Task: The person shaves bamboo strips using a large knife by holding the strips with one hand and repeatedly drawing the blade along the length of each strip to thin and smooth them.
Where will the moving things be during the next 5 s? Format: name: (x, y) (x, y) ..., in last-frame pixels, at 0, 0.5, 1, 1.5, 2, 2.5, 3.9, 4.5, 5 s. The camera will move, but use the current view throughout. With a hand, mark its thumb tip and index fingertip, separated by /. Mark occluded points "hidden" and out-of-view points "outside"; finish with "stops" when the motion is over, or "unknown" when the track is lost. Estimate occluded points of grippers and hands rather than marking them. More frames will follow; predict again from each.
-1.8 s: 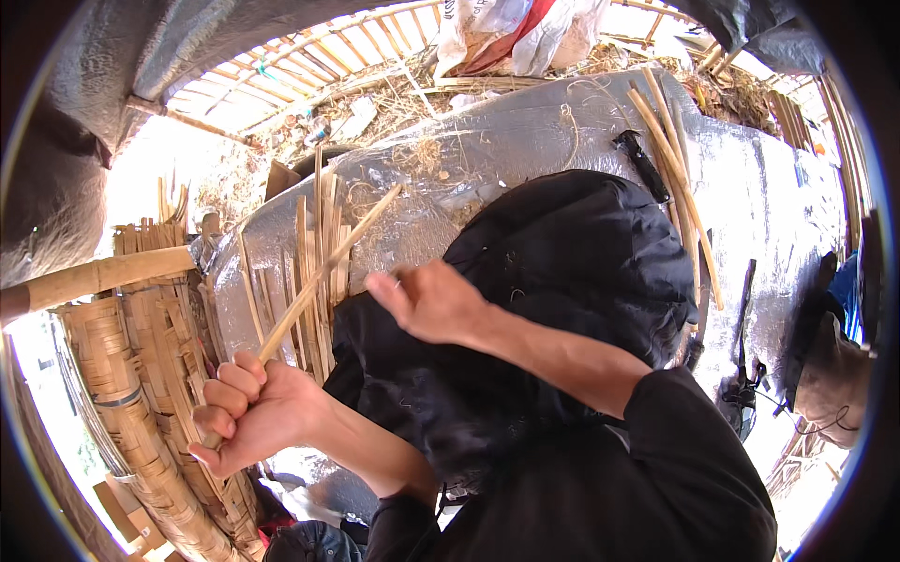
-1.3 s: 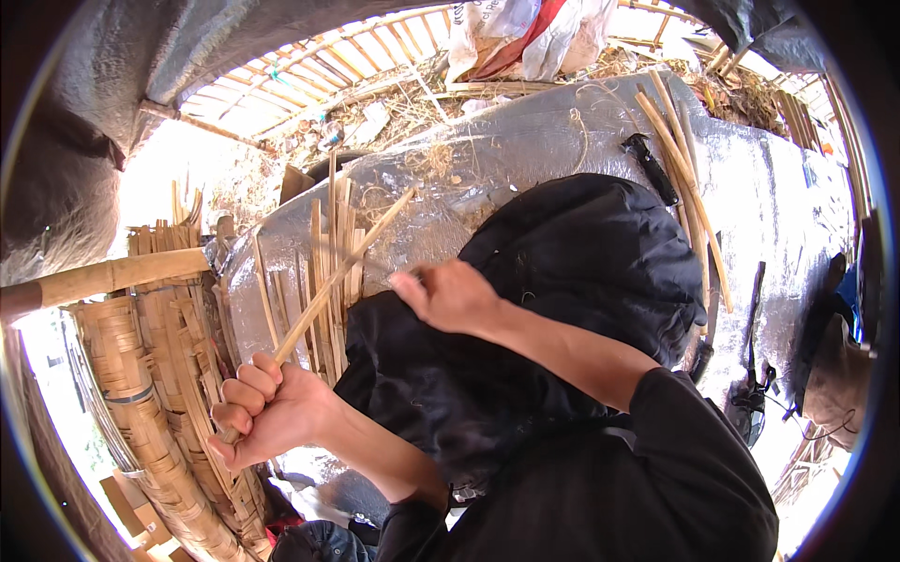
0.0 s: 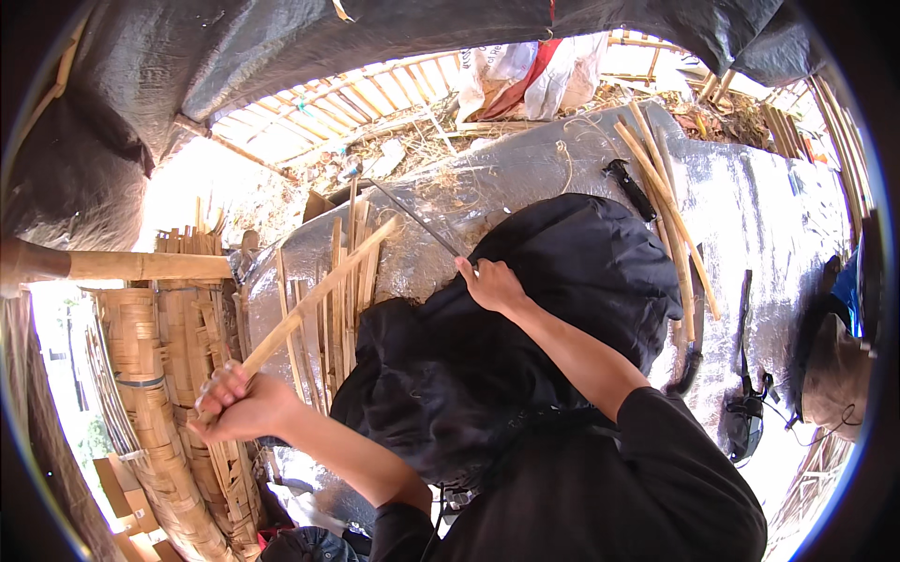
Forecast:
large knife: (433, 233) (440, 247) (443, 256) (443, 256) (443, 256) (443, 256) (405, 232) (398, 260) (346, 281)
thin bamboo strip: (316, 295) (323, 295) (331, 283) (331, 308) (357, 270) (343, 145) (329, 300) (359, 282) (363, 292)
left hand: (188, 418)/(224, 410) (187, 424)/(214, 431) (201, 408)/(222, 419) (196, 417)/(228, 427) (247, 397)/(269, 402) (201, 335)/(214, 287) (225, 392)/(287, 349) (271, 413)/(320, 351) (266, 430)/(313, 378)
right hand: (460, 261)/(481, 277) (464, 276)/(488, 272) (476, 150)/(493, 165) (430, 213)/(433, 217) (401, 221)/(398, 237) (321, 155)/(325, 165) (434, 260)/(458, 288) (420, 273)/(447, 303) (409, 301)/(438, 325)

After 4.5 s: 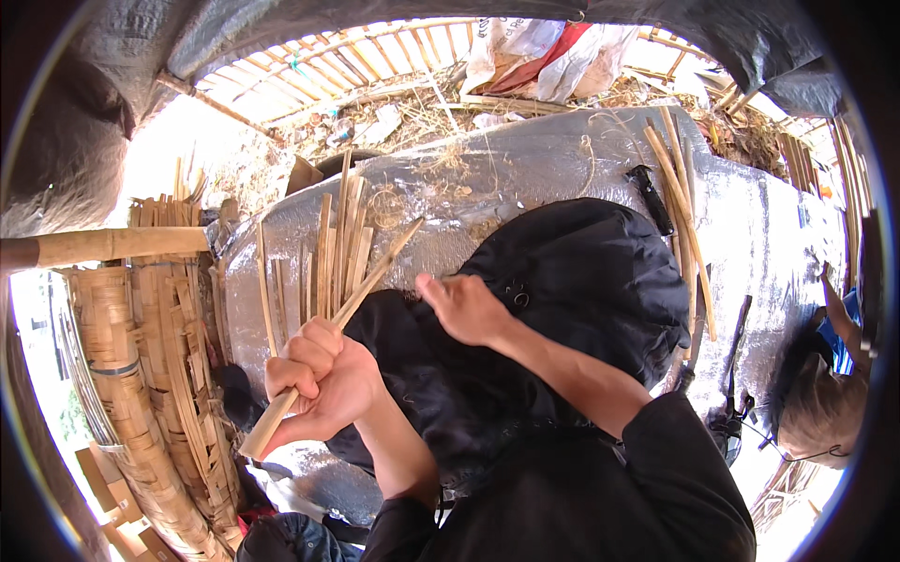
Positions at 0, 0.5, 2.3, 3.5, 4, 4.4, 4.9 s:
large knife: (394, 267) (333, 289) (439, 248) (375, 299) (380, 270) (381, 280) (407, 265)
thin bamboo strip: (352, 305) (354, 307) (323, 315) (334, 318) (324, 317) stops
left hand: (260, 460)/(310, 390) (256, 471)/(302, 411) (220, 450)/(254, 408) (229, 452)/(268, 436) (214, 450)/(250, 438) (211, 441)/(243, 432) (204, 438)/(237, 433)
right hand: (417, 281)/(443, 310) (403, 310)/(433, 333) (464, 266)/(487, 293) (406, 308)/(435, 334) (413, 283)/(438, 312) (418, 293)/(443, 319) (439, 273)/(460, 301)

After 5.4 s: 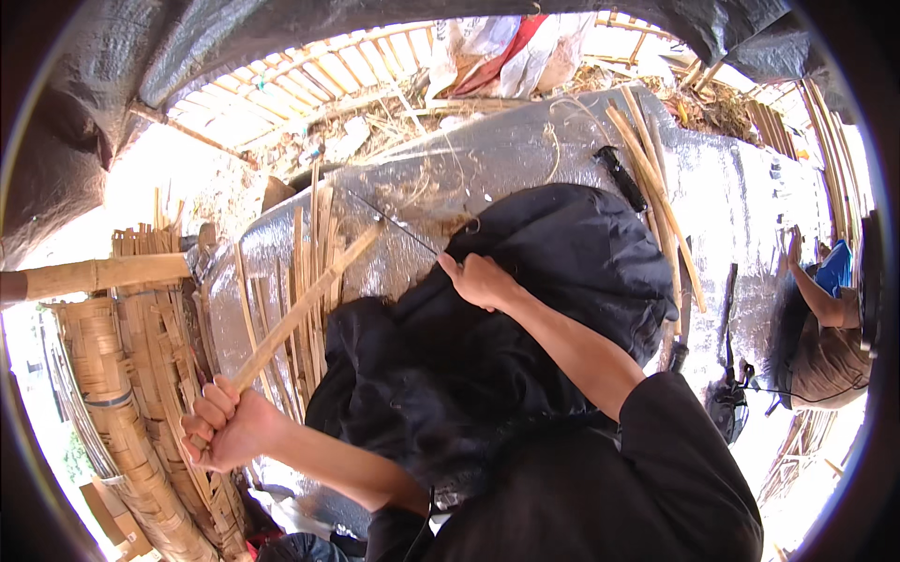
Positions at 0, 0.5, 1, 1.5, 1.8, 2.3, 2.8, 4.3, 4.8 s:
large knife: (408, 230) (372, 271) (362, 273) (391, 254) (417, 246) (419, 237) (326, 311) (383, 248) (414, 232)
thin bamboo strip: (300, 309) (321, 318) (318, 320) (314, 313) (311, 310) (295, 331) (316, 325) stops
left hand: (182, 438)/(214, 437) (233, 472)/(269, 457) (230, 469)/(259, 457) (216, 462)/(246, 453) (208, 457)/(238, 448) (193, 457)/(224, 447) (226, 473)/(259, 461) (225, 471)/(250, 460) (214, 455)/(238, 450)
right hand: (442, 256)/(473, 293) (406, 297)/(440, 321) (417, 287)/(449, 309) (436, 268)/(464, 290) (449, 267)/(481, 294) (455, 260)/(485, 295) (396, 337)/(433, 350) (429, 265)/(460, 284) (456, 257)/(484, 276)

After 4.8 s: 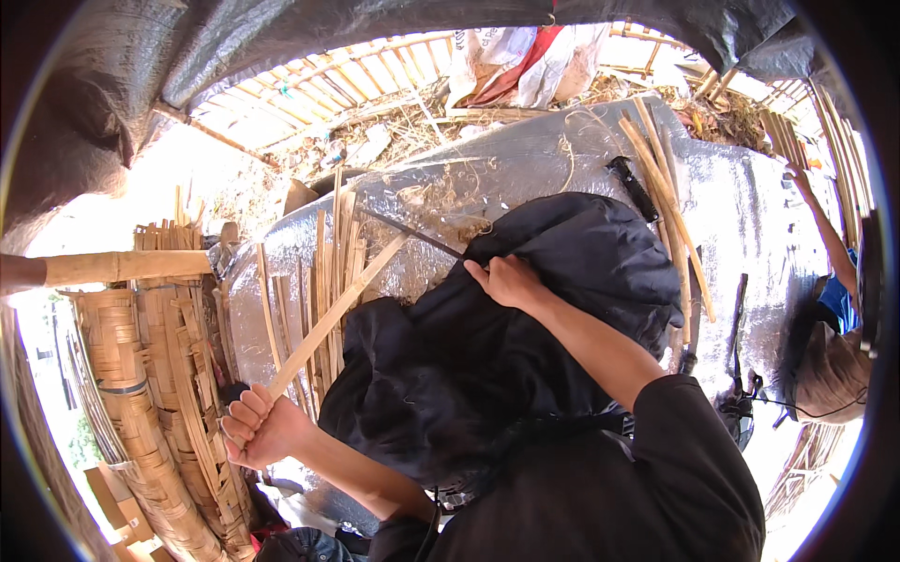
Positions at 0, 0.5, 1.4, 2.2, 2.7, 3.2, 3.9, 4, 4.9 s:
large knife: (429, 240) (432, 246) (440, 265) (440, 265) (440, 265) (440, 265) (406, 259) (402, 258) (412, 254)
thin bamboo strip: (328, 322) (320, 329) (388, 281) (684, 126) (730, 209) hidden hidden hidden hidden
pale wide bamboo strip: (267, 315) (267, 315) (267, 315) (267, 315) (267, 315) (267, 315) (266, 333) (263, 333) (313, 282)
left hand: (228, 441)/(251, 438) (212, 502)/(234, 491) (246, 409)/(268, 404) (294, 324)/(314, 316) (280, 331)/(295, 327) (320, 336)/(313, 332) (287, 351)/(275, 353) (282, 361)/(272, 364) (312, 300)/(305, 298)
right hand: (469, 265)/(495, 284) (470, 273)/(492, 275) (512, 157)/(501, 173) (710, 66)/(698, 69) (693, 114)/(695, 127) (574, 180)/(580, 177) (484, 283)/(491, 265) stops

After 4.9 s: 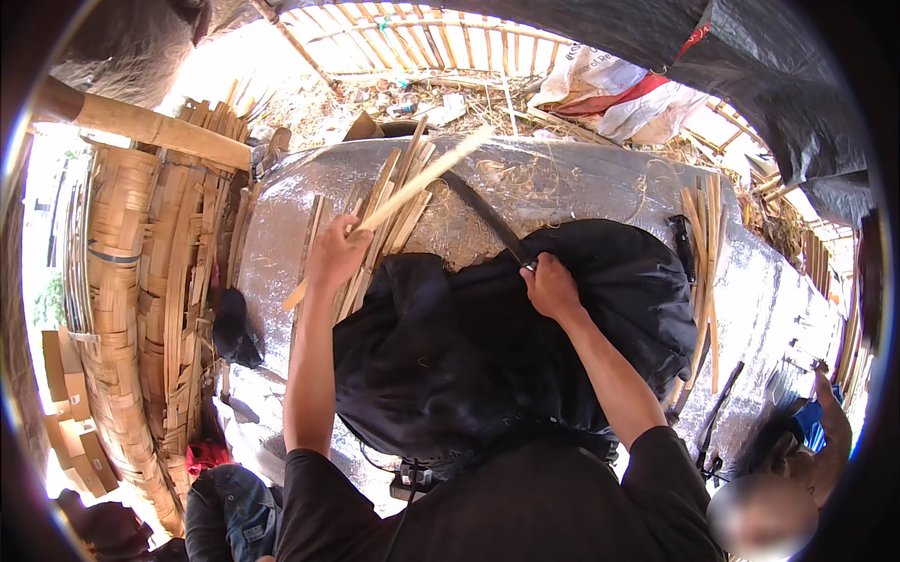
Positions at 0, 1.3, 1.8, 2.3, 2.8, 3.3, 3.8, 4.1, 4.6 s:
large knife: (495, 223) (507, 198) (517, 201) (522, 219) (479, 171) (498, 220) (481, 186) (505, 188) (526, 188)
pale wide bamboo strip: (387, 211) (521, 328) (803, 311) (460, 211) (458, 194) (467, 215) (484, 196) (512, 189) (464, 197)
left hand: (360, 229)/(352, 225) (197, 262)/(309, 259) (267, 392)/(396, 301) (209, 222)/(320, 236) (231, 231)/(354, 212) (220, 247)/(324, 238) (301, 142)/(367, 214) (364, 105)/(412, 191) (238, 134)/(295, 203)
right hand: (524, 273)/(541, 269) (448, 226)/(448, 239) (447, 208)/(438, 224) (506, 273)/(525, 281) (494, 238)/(493, 264) (492, 249)/(511, 266) (494, 252)/(509, 276) (503, 253)/(511, 283) (515, 238)/(509, 268)

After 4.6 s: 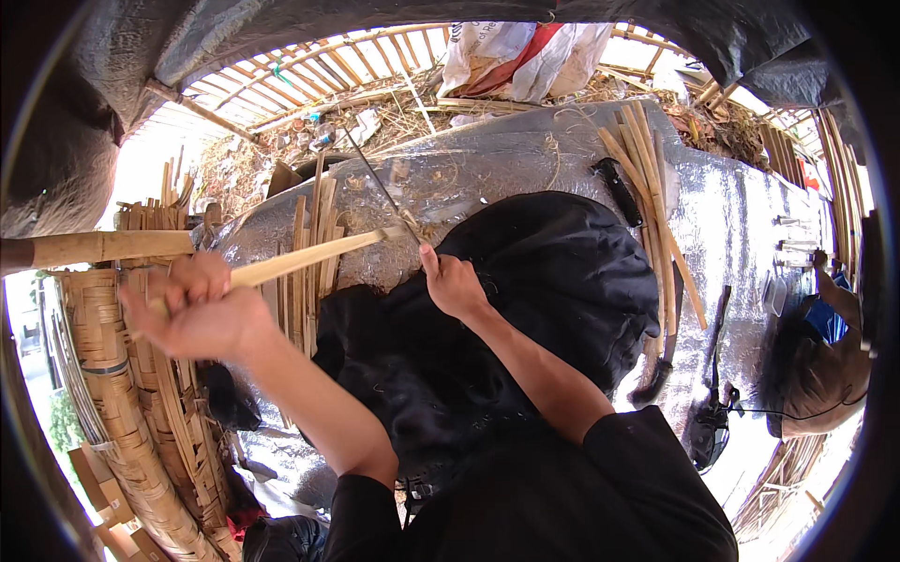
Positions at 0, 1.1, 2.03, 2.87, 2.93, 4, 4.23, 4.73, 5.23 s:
large knife: (394, 205) (337, 268) (393, 247) (339, 262) (314, 259) (355, 234) (359, 252) (368, 233) (385, 232)
pale wide bamboo strip: (285, 264) (277, 296) (264, 283) (290, 298) (291, 298) (281, 302) (285, 302) (284, 295) (279, 291)
left hand: (121, 287)/(177, 316) (177, 431)/(215, 372) (152, 403)/(197, 355) (200, 440)/(247, 405) (201, 439)/(247, 405) (187, 427)/(227, 392) (191, 429)/(233, 394) (178, 421)/(216, 386) (176, 413)/(218, 376)
right hand: (422, 247)/(434, 275) (374, 286)/(397, 296) (404, 263)/(430, 280) (379, 275)/(413, 289) (377, 283)/(409, 296) (396, 258)/(423, 274) (389, 271)/(415, 281) (387, 268)/(413, 282) (404, 261)/(428, 280)

